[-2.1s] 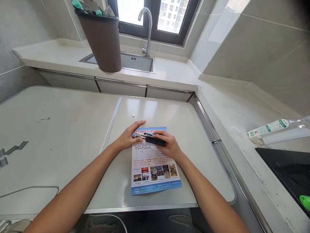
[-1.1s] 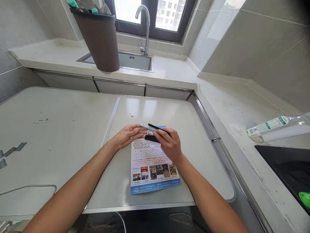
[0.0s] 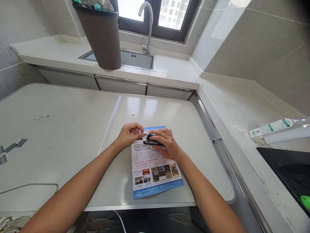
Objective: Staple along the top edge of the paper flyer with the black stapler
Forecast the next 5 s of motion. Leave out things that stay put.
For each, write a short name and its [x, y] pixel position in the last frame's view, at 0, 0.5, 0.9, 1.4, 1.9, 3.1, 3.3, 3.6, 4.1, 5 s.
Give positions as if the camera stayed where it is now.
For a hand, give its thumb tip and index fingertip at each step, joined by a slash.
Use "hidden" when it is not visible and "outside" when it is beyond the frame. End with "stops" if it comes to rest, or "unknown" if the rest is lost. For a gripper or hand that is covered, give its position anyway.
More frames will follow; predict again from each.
black stapler: [154, 140] [155, 140] [156, 140] [156, 140] [156, 140] [160, 135] [159, 136] [159, 137] [159, 137] [159, 142]
small silver staple strip: [154, 125] [162, 125] [168, 125] [169, 123] [170, 121] stops
left hand: [147, 136]/[143, 133] [143, 132]/[142, 130] [133, 123]/[134, 121] [132, 123]/[135, 119] [134, 124]/[137, 118] [142, 132]/[145, 133] [145, 134]/[146, 134] [145, 136]/[147, 135] [146, 137]/[148, 136] [150, 144]/[151, 141]
right hand: [152, 146]/[148, 138] [158, 137]/[154, 130] [172, 129]/[169, 127] [173, 129]/[169, 126] [174, 130]/[169, 124] [161, 137]/[158, 129] [160, 138]/[157, 131] [160, 139]/[157, 131] [159, 140]/[156, 132] [160, 146]/[156, 138]

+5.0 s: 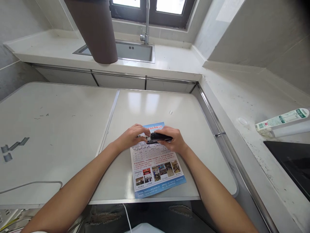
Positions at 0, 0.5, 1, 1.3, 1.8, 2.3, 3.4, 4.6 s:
black stapler: [159, 137] [162, 128] [172, 120] [172, 121] [170, 121] [168, 124] [162, 125] [161, 134]
blue and white paper flyer: [155, 159] [155, 158] [149, 157] [150, 156] [148, 156] [149, 156] [148, 159] [146, 163]
left hand: [148, 139]/[150, 136] [145, 128]/[145, 125] [143, 131]/[147, 130] [142, 130]/[148, 130] [142, 130]/[148, 130] [142, 130]/[149, 129] [144, 133]/[153, 131] [135, 120]/[140, 121]
right hand: [159, 141]/[155, 133] [161, 130]/[159, 123] [173, 123]/[172, 115] [172, 123]/[171, 115] [172, 123]/[170, 114] [167, 126]/[164, 119] [163, 126]/[157, 122] [164, 138]/[160, 124]

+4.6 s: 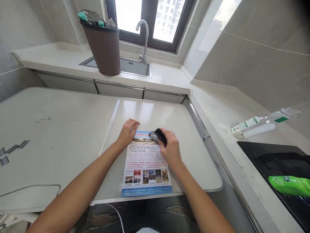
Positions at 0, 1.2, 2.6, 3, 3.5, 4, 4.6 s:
black stapler: [159, 137] [152, 146] [152, 146] [152, 146] [152, 146] [151, 146] [147, 139]
blue and white paper flyer: [147, 162] [168, 157] [153, 155] [154, 157] [157, 161] stops
small silver staple strip: [166, 120] [165, 120] [128, 114] stops
left hand: [137, 124]/[141, 125] [108, 116]/[107, 123] [135, 128]/[137, 131] [137, 140]/[147, 138] [142, 144]/[147, 142] [140, 146]/[145, 142] [137, 142]/[141, 138]
right hand: [162, 140]/[158, 128] [162, 127]/[163, 120] [153, 127]/[157, 119] [152, 126]/[156, 119] [152, 127]/[154, 120] [150, 128]/[149, 121] [149, 147]/[148, 138]

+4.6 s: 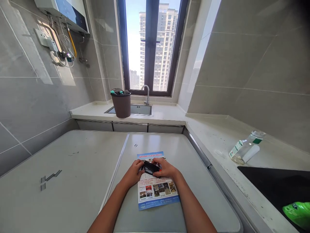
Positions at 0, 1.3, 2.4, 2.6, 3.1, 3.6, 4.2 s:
black stapler: [151, 168] [153, 166] [151, 162] [148, 160] [144, 163] [153, 157] [149, 164]
left hand: [143, 171]/[146, 167] [145, 171]/[145, 164] [126, 152]/[133, 152] [129, 153]/[135, 153] [132, 156]/[137, 155] [130, 160]/[129, 154] [136, 160]/[136, 156]
right hand: [153, 176]/[152, 167] [162, 165]/[157, 159] [150, 166]/[150, 162] [151, 162]/[147, 158] [148, 163]/[142, 163] [155, 159]/[155, 157] [149, 168]/[151, 164]

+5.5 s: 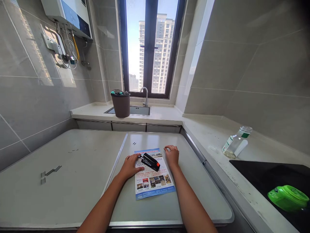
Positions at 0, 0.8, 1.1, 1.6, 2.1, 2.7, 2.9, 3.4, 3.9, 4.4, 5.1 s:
left hand: [143, 167]/[142, 155] [144, 172]/[144, 157] [144, 172]/[144, 157] [142, 162]/[140, 152] [135, 147]/[138, 144] [134, 147]/[137, 143] [135, 148]/[139, 146] [134, 159]/[137, 158] [138, 160]/[141, 160] [140, 164]/[141, 163] [139, 161]/[141, 163]
right hand: [166, 148]/[164, 148] [164, 146]/[162, 145] [165, 147]/[162, 143] [170, 154]/[167, 154] [169, 154]/[166, 155] [169, 154]/[166, 154] [169, 155]/[166, 155] [162, 153]/[160, 154] [150, 169]/[151, 163] [151, 168]/[147, 161] [151, 168]/[148, 161]

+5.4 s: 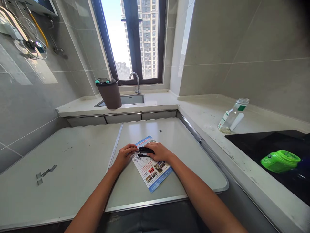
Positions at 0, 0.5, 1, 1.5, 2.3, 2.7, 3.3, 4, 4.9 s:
black stapler: [146, 151] [146, 151] [147, 151] [148, 151] [148, 151] [150, 143] [163, 136] [158, 141] [158, 144]
blue and white paper flyer: [151, 162] [151, 162] [151, 162] [151, 162] [151, 162] [151, 162] [139, 178] [138, 182] [134, 177]
right hand: [148, 155]/[144, 149] [148, 155]/[144, 148] [148, 154]/[144, 148] [148, 153]/[144, 147] [146, 153]/[144, 147] [149, 145]/[148, 139] [163, 137]/[162, 133] [160, 141]/[154, 137] [158, 145]/[153, 142]

